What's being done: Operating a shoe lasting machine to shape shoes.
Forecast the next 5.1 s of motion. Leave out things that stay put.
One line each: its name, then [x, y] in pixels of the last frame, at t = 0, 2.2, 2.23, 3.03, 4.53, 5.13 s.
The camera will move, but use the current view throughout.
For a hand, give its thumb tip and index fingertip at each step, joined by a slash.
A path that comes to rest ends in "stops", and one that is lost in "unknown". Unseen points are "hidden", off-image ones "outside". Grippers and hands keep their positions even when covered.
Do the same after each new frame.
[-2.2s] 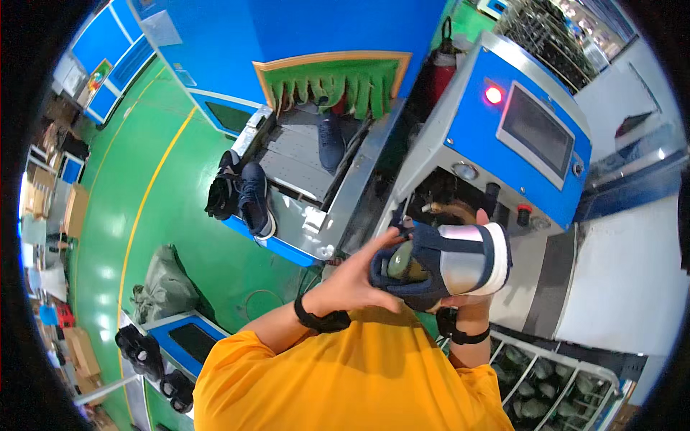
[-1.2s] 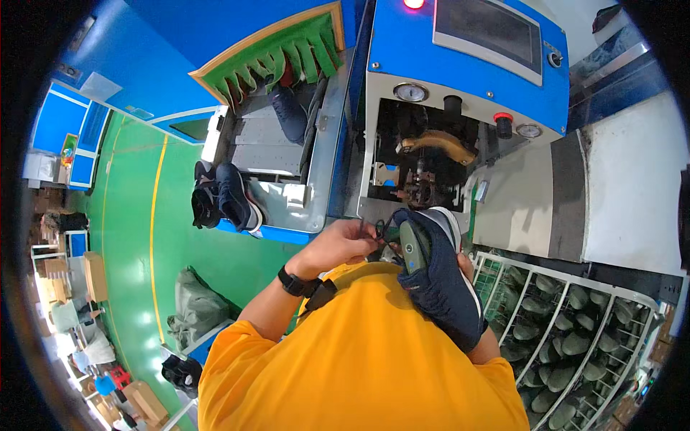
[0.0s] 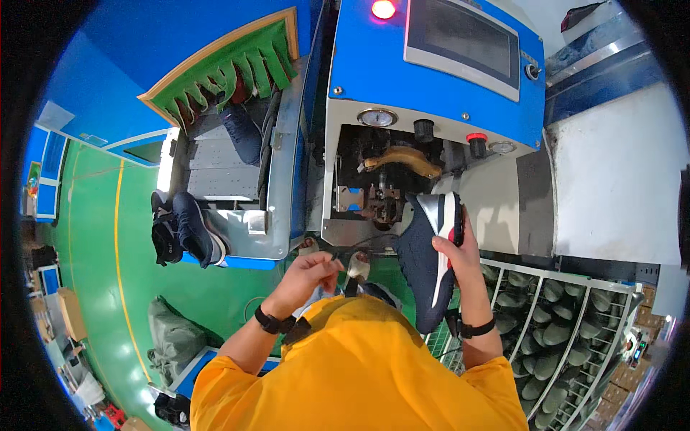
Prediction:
navy sneaker with white sole: [431, 256] [415, 227] [414, 226] [414, 233] [349, 324] [272, 298]
left hand: [339, 268]/[341, 275] [390, 226]/[397, 227] [390, 225]/[397, 226] [349, 239]/[352, 243] [340, 331]/[331, 328] [228, 328]/[228, 303]
right hand: [436, 237]/[456, 204] [400, 210]/[426, 167] [396, 211]/[421, 167] [412, 223]/[455, 198] [434, 345]/[439, 356] [407, 328]/[407, 336]

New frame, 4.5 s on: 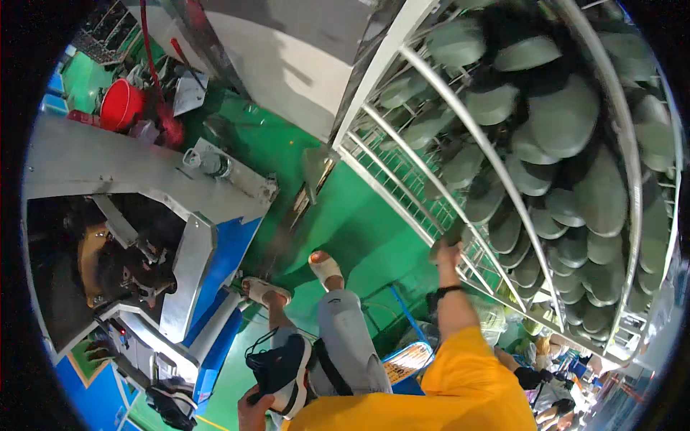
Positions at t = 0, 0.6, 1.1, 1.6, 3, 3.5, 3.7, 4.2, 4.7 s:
navy sneaker with white sole: [280, 372] [214, 411] [162, 384] outside hidden hidden hidden hidden hidden
navy sneaker with white sole: [178, 397] [178, 397] [175, 399] outside hidden hidden hidden hidden hidden
navy sneaker with white sole: [113, 320] [113, 320] [113, 320] [113, 320] [108, 311] [94, 374] [100, 400] [134, 422] [162, 405]
green shoe last: hidden hidden hidden hidden hidden [118, 363] [125, 387] [139, 371] [158, 332]
left hand: [269, 395]/[270, 391] outside [183, 383]/[188, 386] outside [114, 301]/[120, 314] [116, 383]/[106, 384] [127, 416]/[111, 403] [133, 416]/[118, 390] [148, 402]/[149, 399]
right hand: [441, 237]/[460, 237] [376, 275]/[384, 285] [263, 257]/[270, 257] [236, 292]/[242, 287] unknown

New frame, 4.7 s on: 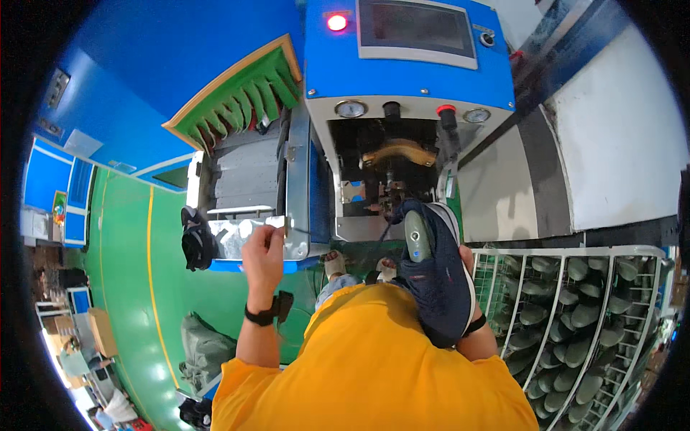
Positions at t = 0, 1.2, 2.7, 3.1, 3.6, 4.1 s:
navy sneaker with white sole: [437, 272] [423, 207] [375, 294] [320, 271] [357, 324] [354, 321]
green shoe last: [417, 237] hidden [388, 211] [384, 210] [459, 366] hidden
left hand: [288, 235]/[288, 234] [343, 237]/[344, 242] [363, 260]/[380, 283] [324, 267]/[319, 266] [365, 334]/[363, 323] [329, 336]/[326, 325]
right hand: [463, 245]/[423, 238] [410, 198]/[439, 155] [383, 306]/[403, 271] [386, 234]/[404, 214] [453, 362]/[459, 372] [457, 362]/[454, 362]

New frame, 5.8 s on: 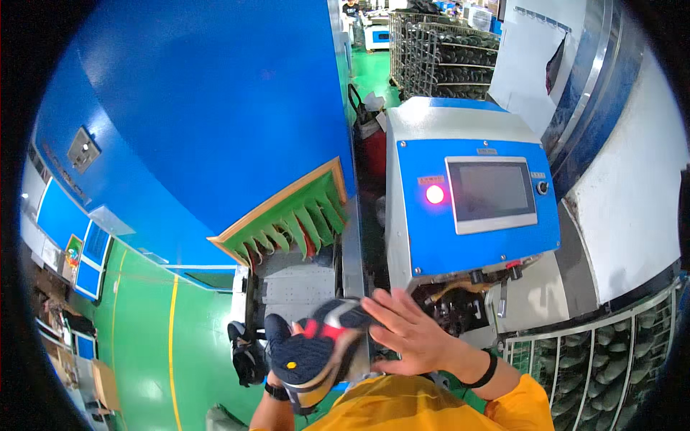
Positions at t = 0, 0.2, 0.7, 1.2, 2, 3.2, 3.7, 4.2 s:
navy sneaker with white sole: [321, 350] [386, 373] [486, 378] [500, 385] [499, 386] [484, 335] [480, 337] [480, 377]
green shoe last: hidden hidden [452, 355] [477, 385] [487, 369] hidden hidden [456, 356]
left hand: [323, 346]/[315, 333] [343, 373]/[359, 358] [414, 363]/[416, 369] [444, 359]/[441, 355] [383, 381]/[380, 375] [416, 364]/[419, 369] [420, 360]/[419, 362] [465, 386]/[446, 356]
right hand: [381, 357]/[373, 314] [429, 405]/[402, 316] [497, 359]/[469, 365] [513, 364]/[480, 364] [482, 350]/[461, 340] [472, 328]/[494, 285] [472, 330]/[491, 286] [493, 361]/[470, 362]

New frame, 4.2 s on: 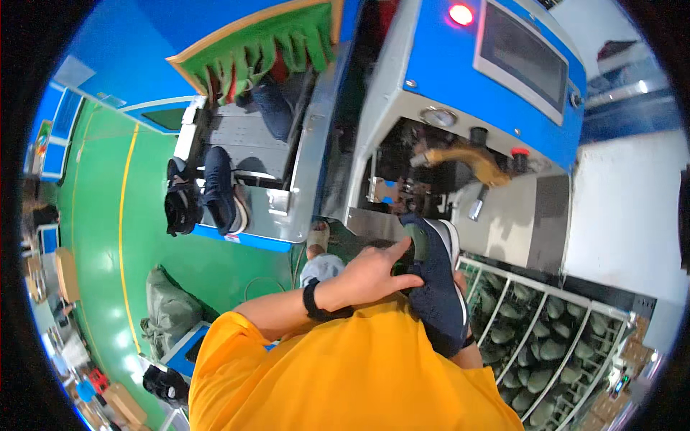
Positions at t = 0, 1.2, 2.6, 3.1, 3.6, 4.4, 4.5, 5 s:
navy sneaker with white sole: [223, 191] [223, 191] [223, 191] [223, 191] [223, 191] [223, 171] [217, 179] [238, 234]
navy sneaker with white sole: [434, 282] [440, 220] [375, 313] [387, 308] [374, 332] [250, 177] [243, 182] [271, 243]
green shoe last: [415, 244] hidden [432, 236] [413, 343] hidden hidden hidden hidden
left hand: [417, 287]/[404, 240] [402, 226]/[405, 227] [377, 278]/[377, 293] [375, 314]/[371, 303] [375, 344]/[353, 327] [257, 221]/[244, 213] [255, 222]/[241, 215] [265, 278]/[248, 269]
right hand: [455, 269]/[427, 259] [430, 207]/[467, 172] [425, 274]/[445, 257] [401, 353]/[408, 354] [405, 375]/[408, 375] [425, 300]/[421, 297] [426, 294]/[419, 292] [391, 290]/[398, 279]

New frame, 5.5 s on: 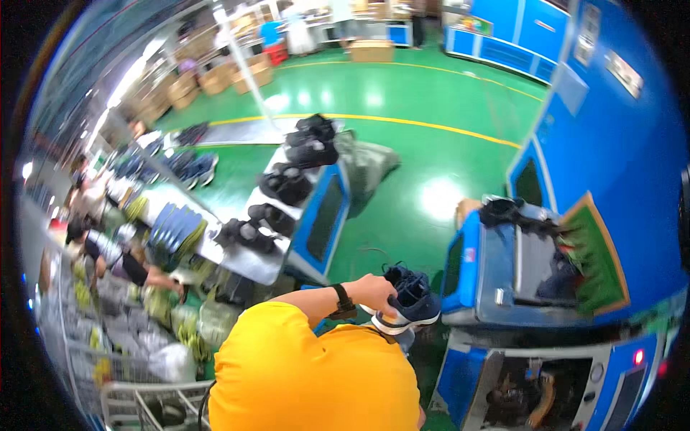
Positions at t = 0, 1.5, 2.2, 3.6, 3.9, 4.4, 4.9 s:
navy sneaker with white sole: [561, 278] [561, 278] [561, 263] [524, 406] [506, 407] [504, 389] [511, 385]
left hand: [394, 315]/[390, 299] [496, 288]/[501, 282] [552, 274]/[547, 262] [547, 361]/[550, 348] [522, 367]/[531, 365] [514, 353]/[520, 351] [519, 343]/[517, 343]
right hand: [409, 393]/[411, 391] [599, 347]/[617, 354] [590, 357]/[607, 365] [537, 418]/[534, 400] [517, 421]/[513, 401] [521, 400]/[515, 388] [522, 401]/[519, 387]

